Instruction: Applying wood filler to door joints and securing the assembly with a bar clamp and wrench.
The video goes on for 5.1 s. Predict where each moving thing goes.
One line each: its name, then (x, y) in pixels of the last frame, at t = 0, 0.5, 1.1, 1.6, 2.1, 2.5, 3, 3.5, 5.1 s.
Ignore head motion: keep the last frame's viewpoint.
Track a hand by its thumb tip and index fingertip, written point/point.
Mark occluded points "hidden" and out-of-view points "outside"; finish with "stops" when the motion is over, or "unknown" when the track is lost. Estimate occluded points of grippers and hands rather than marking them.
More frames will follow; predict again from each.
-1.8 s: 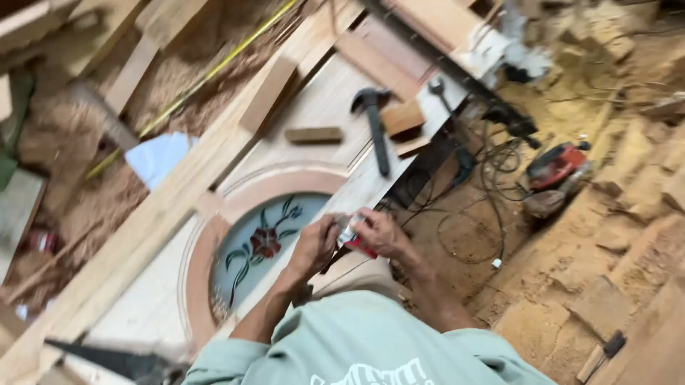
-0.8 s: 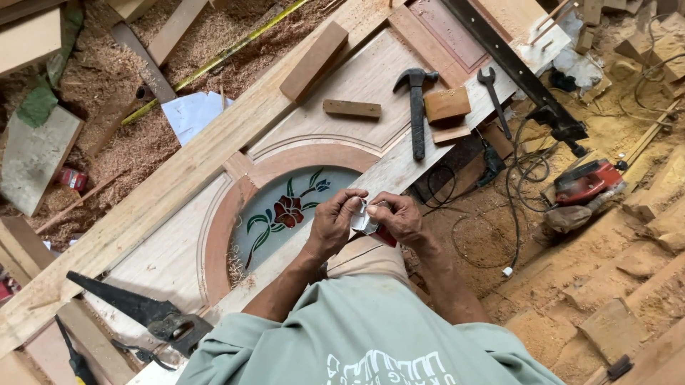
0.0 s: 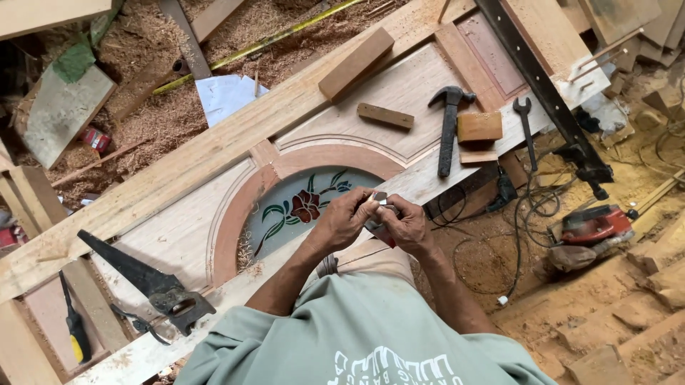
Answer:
red and white cigarette pack: (380, 227) (367, 231) (325, 2) (278, 8) stops
small piece of red and white card: hidden (342, 184) (293, 183) (324, 199) (333, 209) (334, 206) (342, 208) (358, 231) (442, 221)
left hand: (378, 202)/(378, 192) (333, 170)/(347, 179) (296, 178)/(286, 164) (317, 208)/(325, 189) (316, 218)/(321, 200) (319, 217)/(320, 199) (329, 207)/(329, 201) (343, 224)/(344, 223) unknown
right hand: (378, 205)/(379, 212) (365, 212)/(367, 215) (314, 154)/(320, 119) (355, 171)/(352, 182) (345, 194)/(343, 209) (350, 189)/(352, 202) (356, 192)/(358, 207) (378, 236)/(389, 248) (450, 218)/(441, 216)

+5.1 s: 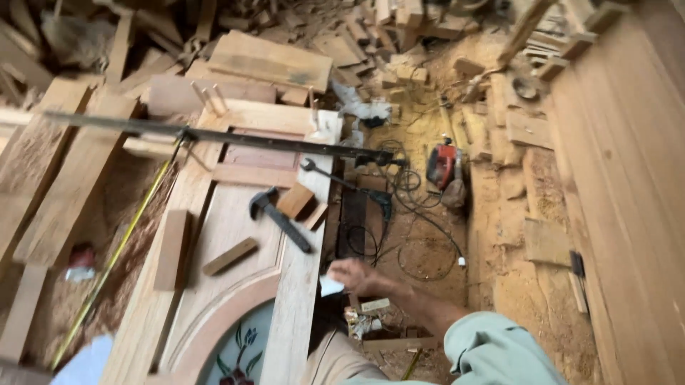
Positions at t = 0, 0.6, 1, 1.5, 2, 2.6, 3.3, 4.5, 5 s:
small piece of red and white card: (331, 284) (279, 328) (285, 345) outside outside outside outside hidden hidden
short dark brown wooden strip: (230, 257) (230, 257) (230, 257) (230, 257) (230, 257) (230, 257) (234, 257) outside outside
right hand: (332, 277)/(328, 281) (284, 320)/(282, 320) (287, 339)/(282, 341) (284, 383)/(284, 378) outside outside (248, 262)/(234, 248) outside/(212, 381) outside/(224, 378)

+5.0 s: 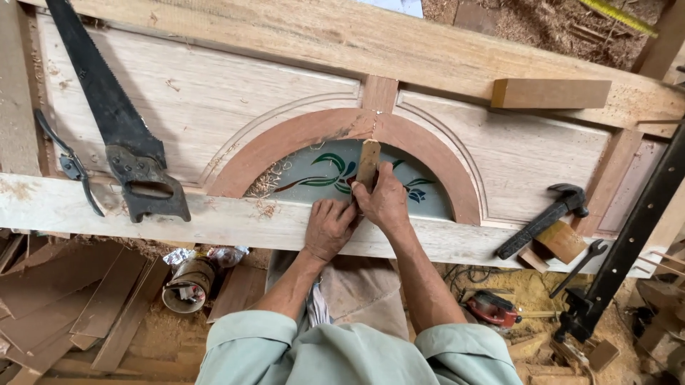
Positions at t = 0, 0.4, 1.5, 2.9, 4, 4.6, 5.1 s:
small piece of red and white card: hidden hidden (363, 227) (356, 216) (360, 210) stops
short dark brown wooden strip: (366, 171) (367, 169) (460, 167) (460, 167) (462, 155) (384, 177) (380, 175)
left hand: (356, 211)/(355, 207) (356, 211)/(353, 213) (360, 228)/(359, 227) (355, 228)/(357, 223) (359, 213)/(357, 211) stops
right hand: (354, 184)/(377, 166) (358, 183)/(379, 164) (363, 229)/(362, 227) (357, 213)/(355, 219) (430, 170)/(440, 162) (380, 169)/(409, 142) (375, 167)/(402, 141)

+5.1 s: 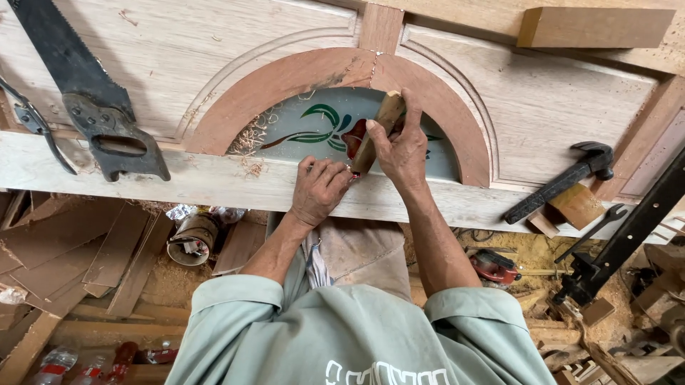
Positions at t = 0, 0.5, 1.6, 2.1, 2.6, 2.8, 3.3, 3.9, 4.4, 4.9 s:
short dark brown wooden strip: (377, 133) (371, 130) (368, 123) (366, 125) (365, 120) (365, 115) (365, 114) (363, 125) (362, 131) (362, 131)
left hand: (353, 174)/(348, 174) (351, 175)/(348, 176) (376, 161)/(352, 133) (368, 152)/(348, 128) (361, 143)/(352, 113) (369, 139)/(352, 112) (377, 132)/(351, 107) (356, 124)/(349, 105) (368, 173)/(346, 133) (366, 172)/(362, 145)
right hand: (371, 123)/(404, 92) (361, 122)/(391, 87) (355, 123)/(384, 84) (350, 122)/(378, 81) (373, 99)/(377, 77) (374, 96)/(378, 74) (371, 96)/(376, 79) (371, 101)/(377, 84) (368, 107)/(375, 90) (370, 107)/(375, 90)

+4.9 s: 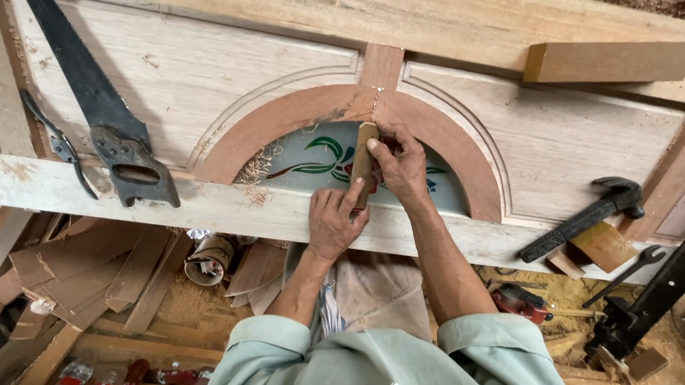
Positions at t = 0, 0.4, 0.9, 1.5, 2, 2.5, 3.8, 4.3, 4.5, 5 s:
left hand: (368, 205)/(363, 178) (367, 204)/(362, 179) (364, 207)/(361, 178) (356, 208)/(358, 181) (359, 209)/(358, 182) (360, 208)/(360, 181) (358, 209)/(349, 166) (356, 207)/(347, 171) stops
right hand: (370, 141)/(376, 124) (370, 139)/(377, 123) (370, 137)/(378, 122) (369, 136)/(377, 123) (377, 150)/(382, 136) (358, 212)/(367, 198) (364, 213)/(362, 211) (360, 211)/(360, 212) (360, 213)/(363, 210) (357, 192)/(367, 173)

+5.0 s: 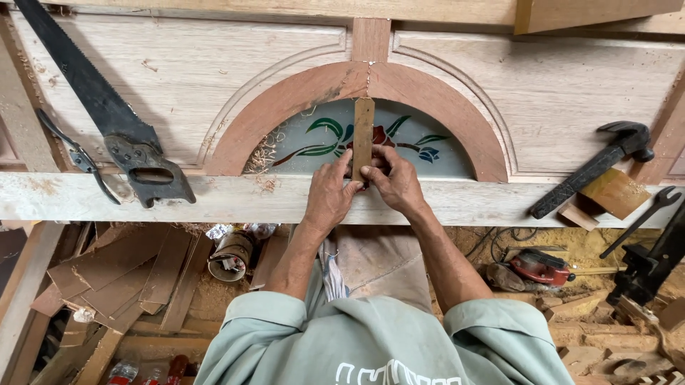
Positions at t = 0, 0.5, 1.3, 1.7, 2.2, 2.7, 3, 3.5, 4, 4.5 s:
left hand: (363, 184)/(349, 151) (364, 185)/(351, 157) (364, 186)/(351, 158) (361, 185)/(351, 160) (360, 184)/(353, 166) (360, 184)/(353, 165) (360, 182)/(352, 164) stops
right hand: (362, 168)/(370, 149) (363, 168)/(369, 150) (362, 168)/(369, 150) (363, 168)/(370, 150) (364, 176)/(373, 158) (365, 180)/(372, 165) (365, 179)/(373, 165) stops

